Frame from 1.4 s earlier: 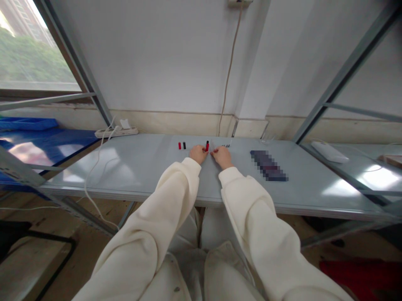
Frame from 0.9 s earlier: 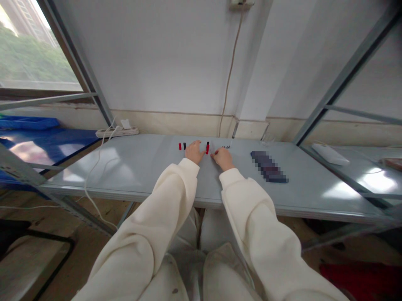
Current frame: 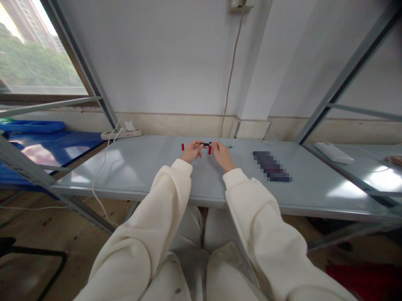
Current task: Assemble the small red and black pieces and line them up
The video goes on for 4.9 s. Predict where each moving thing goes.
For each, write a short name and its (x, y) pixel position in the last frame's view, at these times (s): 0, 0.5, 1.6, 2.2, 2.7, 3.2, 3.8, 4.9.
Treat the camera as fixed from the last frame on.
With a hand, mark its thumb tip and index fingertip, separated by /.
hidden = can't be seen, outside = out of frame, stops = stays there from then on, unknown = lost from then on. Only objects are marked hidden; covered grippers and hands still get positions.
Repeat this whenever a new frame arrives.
small red cylindrical piece: (183, 147) (183, 147) (183, 147) (183, 147) (183, 147) (183, 146) (193, 141) (206, 144)
small black cylindrical piece: (207, 145) (207, 144) (208, 153) stops
left hand: (204, 145)/(204, 143) (205, 144)/(205, 143) (208, 153)/(207, 152) (210, 157)/(208, 155) (202, 147)/(201, 142) (187, 148)/(178, 141) (191, 140)/(192, 140) (204, 143)/(205, 142)
right hand: (213, 142)/(212, 150) (211, 143)/(210, 150) (218, 155)/(218, 155) (216, 157)/(218, 156) (215, 158)/(217, 158) (215, 159)/(219, 158) (214, 147)/(217, 155) (211, 145)/(211, 140)

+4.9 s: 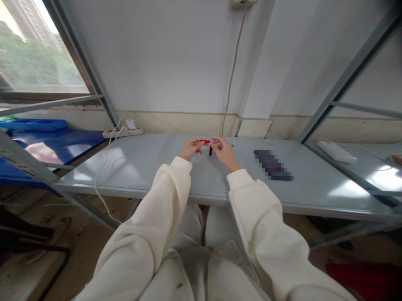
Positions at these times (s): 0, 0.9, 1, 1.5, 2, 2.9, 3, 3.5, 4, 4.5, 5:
small red cylindrical piece: (207, 142) (211, 154) (211, 154) (210, 154) (210, 154) (203, 137) (203, 136) (206, 139) (210, 141) (210, 138) (192, 140)
left hand: (205, 142)/(206, 141) (214, 153)/(212, 152) (214, 154)/(212, 153) (212, 159)/(209, 156) (212, 156)/(212, 153) (200, 137)/(199, 138) (200, 137)/(199, 138) (202, 137)/(201, 139) (206, 141)/(207, 139) (207, 142)/(207, 138) (195, 141)/(194, 142)
right hand: (212, 143)/(212, 139) (219, 158)/(219, 158) (218, 158)/(218, 158) (217, 160)/(218, 159) (217, 160)/(218, 159) (212, 146)/(214, 145) (212, 146)/(214, 145) (213, 147)/(214, 146) (212, 146)/(213, 145) (211, 144)/(213, 144) (214, 145)/(213, 142)

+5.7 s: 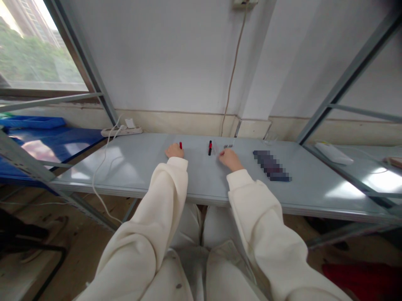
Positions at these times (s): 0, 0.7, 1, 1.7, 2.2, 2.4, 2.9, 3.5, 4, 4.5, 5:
small black cylindrical piece: (210, 152) (210, 152) (209, 153) (211, 145) (212, 147) (212, 149) (202, 148) (185, 145) stops
left hand: (182, 149)/(180, 150) (209, 154)/(209, 146) (208, 156)/(212, 148) (206, 146)/(205, 144) (208, 147)/(207, 145) (210, 149)/(209, 147) (189, 135)/(191, 138) (172, 137)/(175, 139) (172, 135)/(176, 137) (209, 152)/(212, 143) (209, 150)/(209, 149)
right hand: (221, 157)/(220, 157) (214, 156)/(217, 156) (214, 156)/(216, 155) (215, 156)/(216, 155) (218, 155)/(218, 154) (217, 154)/(217, 152) (201, 154)/(202, 153) (187, 151)/(187, 150) (189, 150)/(189, 147) (222, 147)/(222, 145) (214, 153)/(217, 152)

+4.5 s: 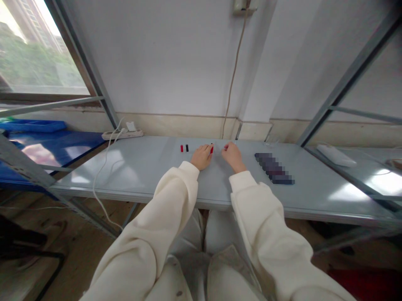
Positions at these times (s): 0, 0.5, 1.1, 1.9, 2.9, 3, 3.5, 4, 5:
small red cylindrical piece: (211, 151) (211, 152) (210, 147) (210, 146) (210, 152) (207, 150) (195, 147) stops
left hand: (212, 155)/(214, 145) (211, 153)/(211, 152) (208, 149)/(207, 147) (206, 145)/(206, 144) (207, 147)/(205, 146) (199, 140)/(198, 142) (184, 139)/(185, 141) (185, 140)/(186, 141) (211, 152)/(213, 150)
right hand: (225, 149)/(224, 147) (216, 156)/(220, 155) (216, 155)/(217, 156) (212, 155)/(212, 153) (209, 154)/(209, 153) (205, 155)/(206, 154) (194, 153)/(195, 152) (193, 154)/(195, 152) (215, 154)/(219, 153)

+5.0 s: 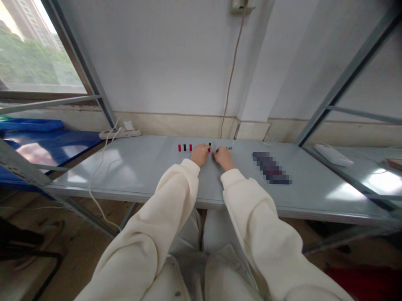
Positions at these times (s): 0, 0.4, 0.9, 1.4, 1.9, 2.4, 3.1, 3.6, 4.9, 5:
small red cylindrical piece: (209, 150) (206, 146) (206, 145) (207, 149) (196, 147) stops
small black cylindrical piece: (210, 145) (210, 145) (210, 145) (210, 145) (210, 145) (209, 145) (209, 145) (205, 144) stops
left hand: (208, 152)/(210, 149) (205, 147)/(205, 146) (204, 146)/(204, 144) (205, 146)/(203, 145) (189, 138)/(189, 140) (194, 140)/(195, 143) (203, 150)/(203, 154) (203, 148)/(204, 142) (205, 145)/(204, 144) (205, 147)/(205, 145)
right hand: (213, 153)/(216, 152) (212, 153)/(215, 153) (210, 152)/(210, 152) (206, 151)/(206, 150) (196, 152)/(197, 151) (202, 150)/(205, 151) (207, 148)/(211, 147) (205, 148)/(206, 148) stops

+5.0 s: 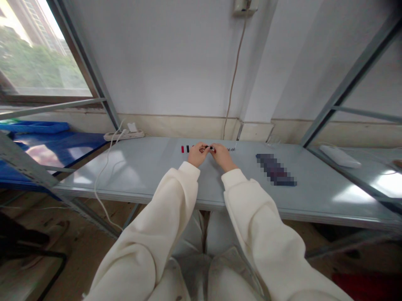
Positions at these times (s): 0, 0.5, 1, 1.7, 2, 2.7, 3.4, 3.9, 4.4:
left hand: (209, 148)/(208, 147) (205, 145)/(203, 144) (198, 145)/(199, 147) (205, 155)/(204, 157) (205, 154)/(205, 156) (205, 154)/(205, 156) (207, 154)/(207, 153) (207, 151)/(207, 147) (208, 146)/(209, 144)
right hand: (210, 150)/(210, 147) (207, 151)/(208, 148) (205, 154)/(206, 153) (213, 155)/(215, 151) (214, 155)/(215, 152) (213, 155)/(215, 152) (213, 154)/(215, 152) (214, 153)/(215, 152) (217, 141)/(213, 153)

